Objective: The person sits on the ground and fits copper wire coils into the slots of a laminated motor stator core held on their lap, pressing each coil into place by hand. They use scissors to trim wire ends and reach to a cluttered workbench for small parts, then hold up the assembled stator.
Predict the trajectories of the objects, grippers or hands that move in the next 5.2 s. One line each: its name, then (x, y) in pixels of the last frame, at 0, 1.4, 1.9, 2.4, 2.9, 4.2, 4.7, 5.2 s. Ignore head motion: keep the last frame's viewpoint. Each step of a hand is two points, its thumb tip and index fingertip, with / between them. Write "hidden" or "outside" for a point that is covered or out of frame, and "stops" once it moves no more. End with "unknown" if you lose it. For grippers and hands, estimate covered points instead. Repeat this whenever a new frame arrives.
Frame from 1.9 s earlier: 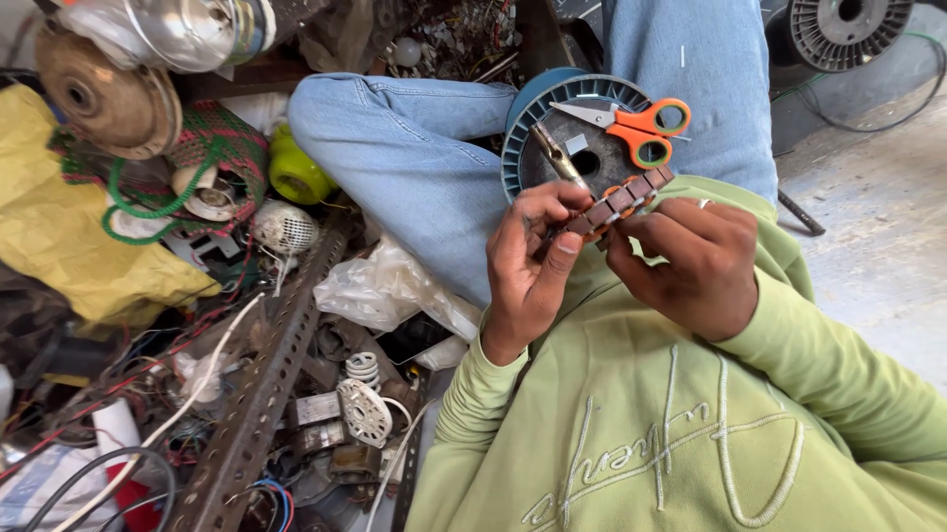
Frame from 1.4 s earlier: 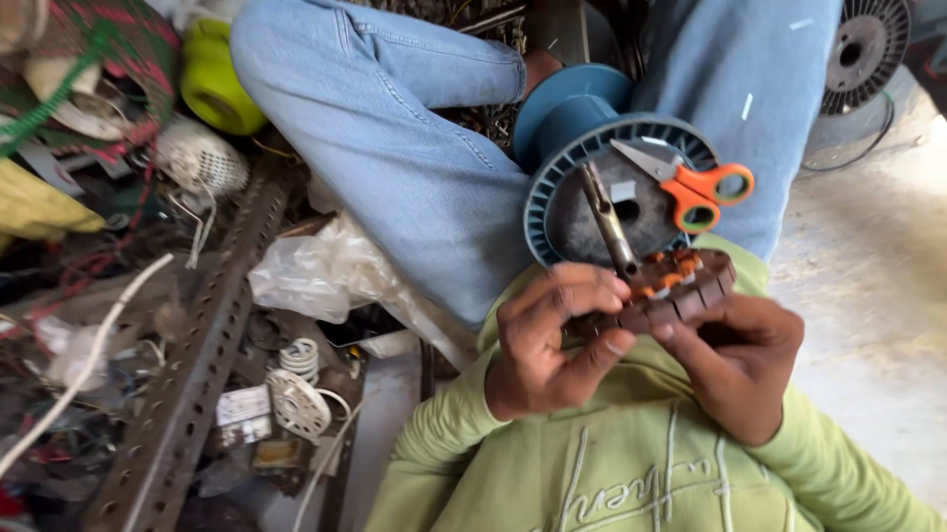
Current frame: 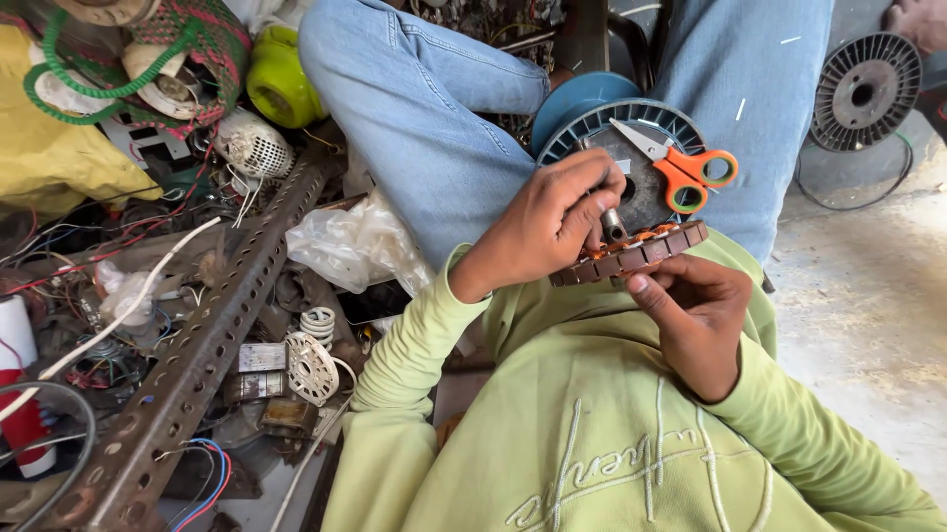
motor stator with copper coils and shaft: (630, 253) (621, 269) (624, 271) (627, 273) (631, 281) (614, 309) (633, 295) (629, 304)
left hand: (615, 198)/(609, 202) (601, 189)/(606, 193) (602, 194)/(606, 198) (607, 198)/(607, 200) (593, 197)/(594, 202) (595, 333)/(570, 280) (610, 300)/(586, 273) (606, 327)/(604, 292)
right hand: (635, 283)/(635, 270) (628, 282)/(675, 224) (638, 281)/(669, 235) (656, 274)/(675, 240) (710, 295)/(673, 237) (627, 241)/(637, 226) (724, 265)/(729, 247) (679, 318)/(678, 326)

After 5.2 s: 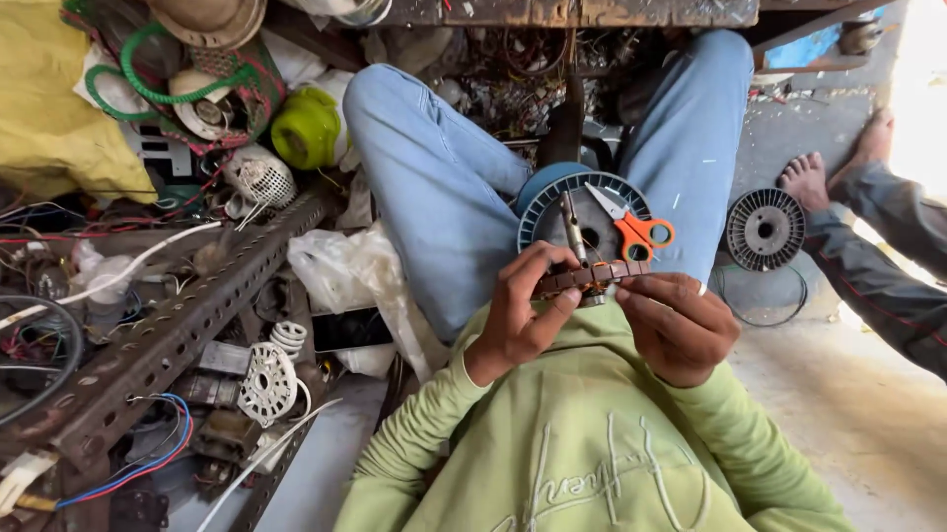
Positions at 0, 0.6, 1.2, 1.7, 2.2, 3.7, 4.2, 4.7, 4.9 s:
motor stator with copper coils and shaft: (590, 276) (599, 271) (600, 271) (601, 273) (602, 273) (584, 268) (582, 261) (574, 256) (574, 256)
left hand: (573, 293)/(573, 267) (586, 289)/(592, 284) (581, 297)/(601, 283) (588, 295)/(604, 286) (584, 295)/(605, 286) (586, 275)/(567, 210) (583, 270)/(568, 211) (575, 265)/(558, 205) (574, 268)/(558, 205)
right hand: (626, 292)/(625, 291) (630, 287)/(618, 281) (620, 278)/(616, 275) (621, 284)/(611, 275) (629, 286)/(615, 275) (617, 292)/(600, 271) (618, 288)/(597, 266) (616, 273)/(592, 255) (618, 284)/(590, 259)

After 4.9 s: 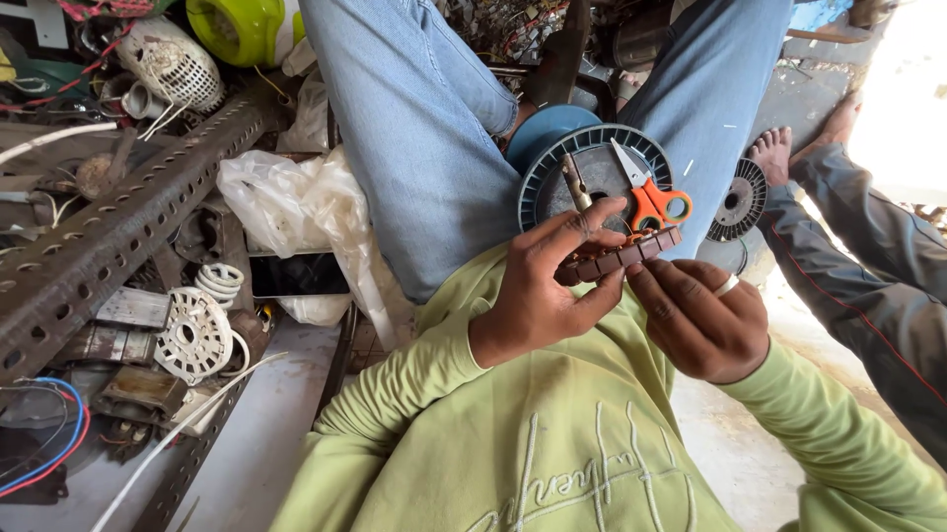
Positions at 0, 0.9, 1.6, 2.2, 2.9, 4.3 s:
motor stator with copper coils and shaft: (618, 256) (619, 256) (606, 265) (610, 275) (613, 273) (604, 279)
left hand: (616, 269)/(621, 195) (622, 274)/(616, 220) (612, 274)/(599, 184) (608, 273)/(595, 244) (614, 268)/(582, 247) (630, 309)/(624, 273)
right hand: (657, 292)/(637, 262) (657, 297)/(630, 269) (632, 275)/(666, 249) (634, 274)/(671, 267) (635, 269)/(679, 261) (729, 88)/(735, 80)

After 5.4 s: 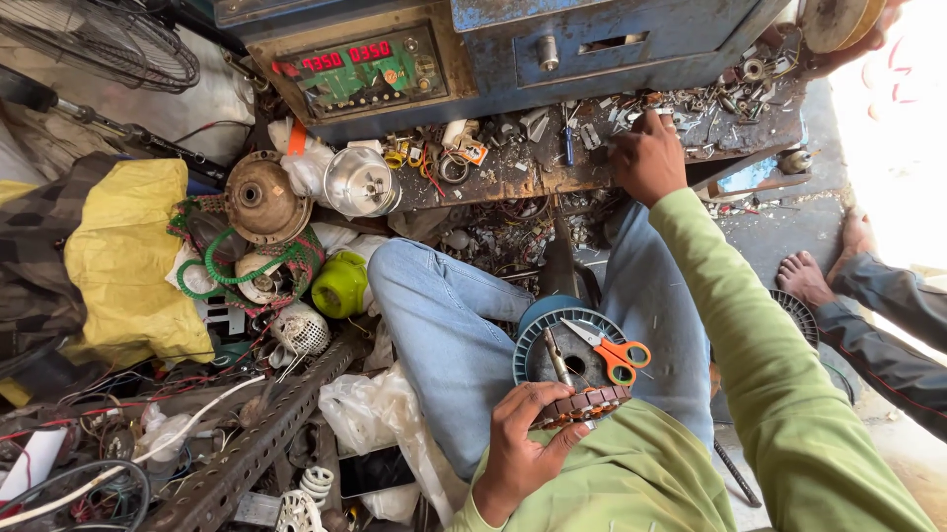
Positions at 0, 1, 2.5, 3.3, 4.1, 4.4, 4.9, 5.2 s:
orange-handled scissors: (610, 350) hidden (653, 349) (624, 391) (631, 397) (623, 394) (607, 434) (605, 443)
small white insulation paper piece: hidden (585, 335) hidden (591, 351) (599, 359) (594, 355) (563, 378) (576, 408)
left hand: (590, 425)/(566, 391) (573, 341)/(579, 340) (547, 329)/(548, 326) (584, 355)/(582, 344) (590, 360)/(590, 351) (585, 360)/(585, 351) (556, 384)/(553, 373) (571, 414)/(570, 405)
right hand: (616, 150)/(610, 135) (613, 351)/(607, 342) (662, 381)/(650, 342) (637, 431)/(612, 379) (637, 433)/(616, 386) (631, 426)/(613, 383) (618, 471)/(604, 410) (624, 479)/(602, 419)

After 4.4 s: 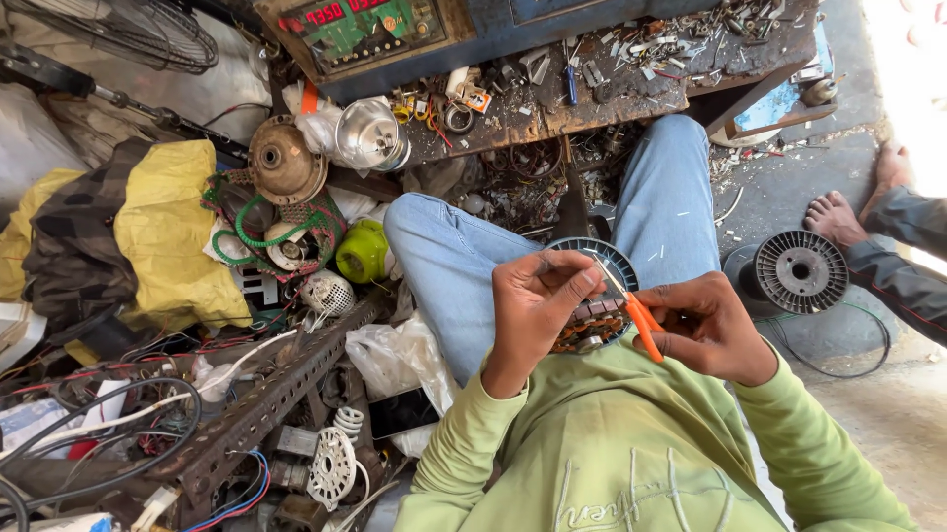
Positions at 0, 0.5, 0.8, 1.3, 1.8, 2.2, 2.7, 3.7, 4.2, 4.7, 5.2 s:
orange-handled scissors: (635, 309) (632, 339) (639, 349) (643, 357) (678, 335) (635, 238) (637, 247) stops
small white insulation paper piece: (599, 267) (571, 292) (585, 318) (590, 323) (561, 315) (541, 310) (575, 313) (619, 338) (605, 336) stops
left hand: (591, 272)/(592, 265) (565, 297)/(562, 288) (580, 323)/(579, 316) (582, 325)/(582, 321) (570, 323)/(568, 317) (534, 315)/(528, 307) (565, 322)/(549, 303) (612, 340)/(578, 324) (600, 339)/(587, 328) (601, 337)/(597, 339) (601, 333)/(599, 331)
right hand: (646, 340)/(627, 304) (633, 378)/(616, 324) (641, 390)/(617, 336) (643, 397)/(612, 341) (660, 340)/(651, 315) (636, 257)/(630, 240) (633, 260)/(623, 247) (630, 333)/(632, 337) (622, 340)/(613, 330) (628, 345)/(622, 336) (618, 333)/(621, 334)

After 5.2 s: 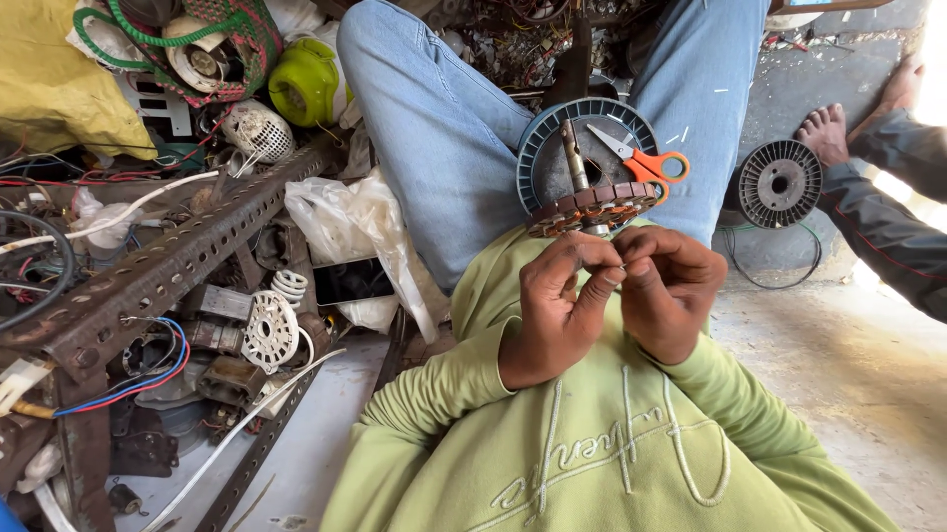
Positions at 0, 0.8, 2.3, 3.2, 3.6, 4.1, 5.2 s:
motor stator with copper coils and shaft: (595, 208) (596, 190) (585, 180) (582, 180) (581, 178) (579, 185) (584, 195)
small white insulation paper piece: (621, 269) (611, 190) hidden hidden hidden hidden hidden
left hand: (618, 266)/(615, 262) (580, 206)/(566, 181) (568, 188)/(564, 165) (567, 188)/(567, 165) (565, 186)/(560, 168) (557, 195)/(553, 176) (574, 202)/(560, 180)
right hand: (632, 267)/(630, 267) (621, 187)/(624, 189) (596, 180)/(585, 171) (601, 177)/(581, 172) (603, 177)/(577, 169) (593, 194)/(570, 178) (593, 187)/(638, 173)

